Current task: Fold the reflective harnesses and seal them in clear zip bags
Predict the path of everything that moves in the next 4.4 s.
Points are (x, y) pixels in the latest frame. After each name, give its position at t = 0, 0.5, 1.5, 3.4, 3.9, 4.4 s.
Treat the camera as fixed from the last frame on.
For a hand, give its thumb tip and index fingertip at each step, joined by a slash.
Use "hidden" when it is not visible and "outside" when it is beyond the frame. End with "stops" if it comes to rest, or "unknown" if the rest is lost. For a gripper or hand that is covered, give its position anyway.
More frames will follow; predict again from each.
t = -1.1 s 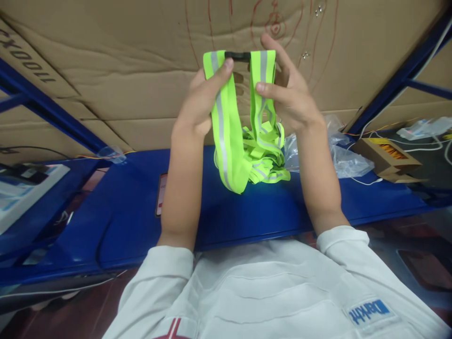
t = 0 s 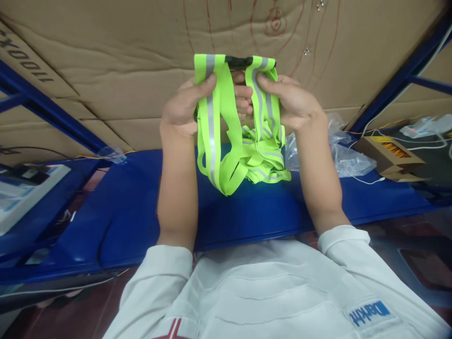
neon green reflective harness: (237, 118) (240, 122) (247, 116) (250, 132) (261, 115) (255, 115)
left hand: (222, 59)/(238, 81) (246, 78)/(244, 104) (262, 83)/(255, 89) (266, 127)/(267, 113) (280, 128)/(279, 123) (271, 133)/(270, 121)
right hand: (249, 77)/(248, 87) (243, 79)/(249, 99) (244, 48)/(238, 72) (252, 90)/(251, 98) (263, 82)/(276, 96) (255, 69)/(289, 95)

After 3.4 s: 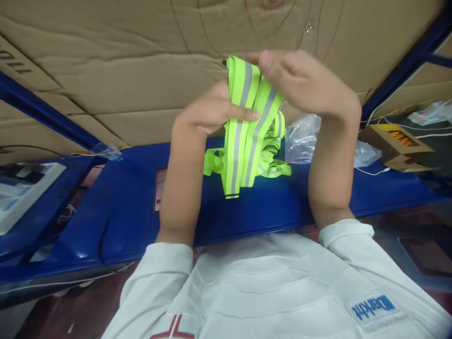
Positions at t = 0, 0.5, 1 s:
neon green reflective harness: (247, 122) (258, 102) (252, 102)
left hand: (264, 116)/(265, 100) (280, 117)/(278, 112) (270, 123)/(269, 109)
right hand: (246, 72)/(246, 83) (260, 63)/(274, 80) (250, 47)/(290, 78)

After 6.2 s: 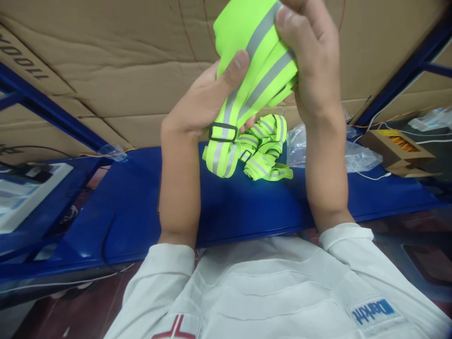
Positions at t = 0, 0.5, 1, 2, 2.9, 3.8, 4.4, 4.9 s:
neon green reflective harness: (251, 75) (255, 92) (245, 110) (285, 75) (306, 62) (304, 59) (300, 60) (307, 63)
left hand: (256, 45)/(266, 78) (272, 125)/(270, 118) (268, 122)/(265, 117) (259, 88)/(256, 113) (265, 96)/(260, 67) (261, 88)/(253, 86) (245, 89)/(261, 68) (274, 128)/(277, 89)
right hand: (285, 6)/(262, 16) (259, 24)/(261, 54) unknown

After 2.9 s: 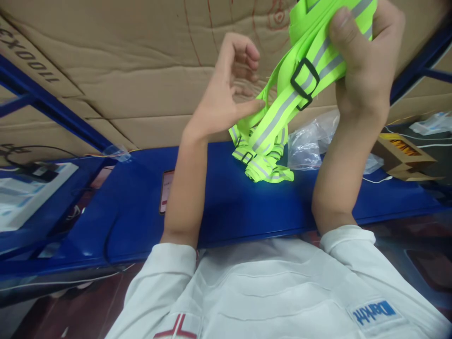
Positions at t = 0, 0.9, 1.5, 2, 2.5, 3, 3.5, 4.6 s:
neon green reflective harness: (307, 68) (305, 64) (301, 66) (308, 69) (317, 66) (278, 84) (273, 101) (246, 103)
left hand: (267, 100)/(263, 72) (263, 92)/(256, 90) (248, 93)/(264, 73) (275, 131)/(279, 92) (259, 124)/(266, 102) (288, 120)/(286, 105) (287, 118)/(288, 113) (266, 117)/(262, 99)
right hand: (352, 12)/(319, 15) (350, 9)/(328, 5) (318, 17)/(307, 28) (335, 13)/(317, 19) (369, 2)/(346, 12) (272, 57)/(275, 66) (277, 52)/(270, 66) (241, 92)/(234, 74)

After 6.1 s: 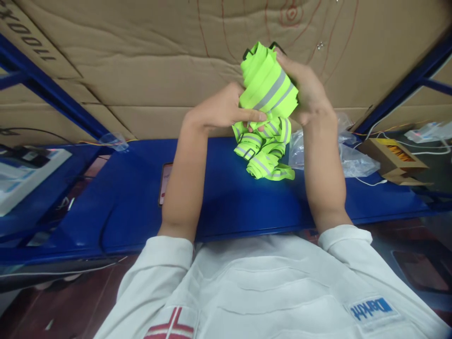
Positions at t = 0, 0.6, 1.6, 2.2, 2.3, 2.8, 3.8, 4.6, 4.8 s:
neon green reflective harness: (267, 85) (260, 71) (255, 51) (254, 54) (253, 54) (236, 53) (273, 112) (269, 111) (269, 112)
clear plastic zip bag: (300, 147) (300, 147) (300, 147) (300, 147) (300, 147) (303, 131) (318, 26) (298, 59) (307, 46)
left hand: (275, 123)/(267, 117) (276, 101)/(267, 106) (275, 57)/(253, 18) (272, 60)/(258, 33) (271, 57)/(256, 27) (242, 49)/(230, 26) (287, 123)/(287, 101) (287, 117)/(263, 39) (284, 121)/(268, 45)
right hand: (267, 50)/(267, 72) (257, 83)/(262, 32) (270, 29)/(257, 29) (277, 33)/(267, 39) (291, 31)/(279, 31) unknown

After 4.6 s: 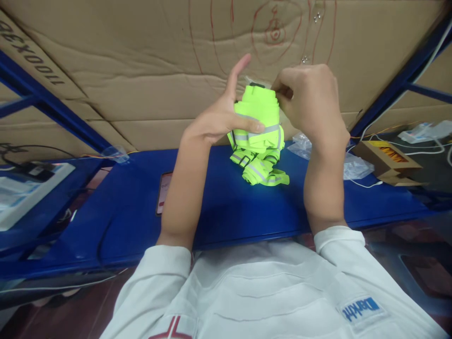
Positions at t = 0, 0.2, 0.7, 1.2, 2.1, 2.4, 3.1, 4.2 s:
neon green reflective harness: (257, 121) (258, 122) (252, 115) (240, 99) (275, 54) (282, 59) (271, 66) (271, 70)
clear plastic zip bag: (267, 81) (270, 73) (280, 69) (235, 51) (215, 34) (208, 41) (200, 42) hidden
left hand: (272, 127)/(248, 58) (270, 130)/(254, 63) (267, 115)/(248, 70) (234, 47)/(235, 53) (249, 63)/(229, 60) (257, 78)/(241, 60) (238, 61)/(222, 64) unknown
right hand: (286, 97)/(273, 100) (279, 98)/(267, 99) (259, 116)/(256, 121) (247, 137)/(227, 80) (275, 56)/(277, 27) (286, 55)/(277, 29) (266, 68)/(266, 49) (271, 74)/(265, 54)

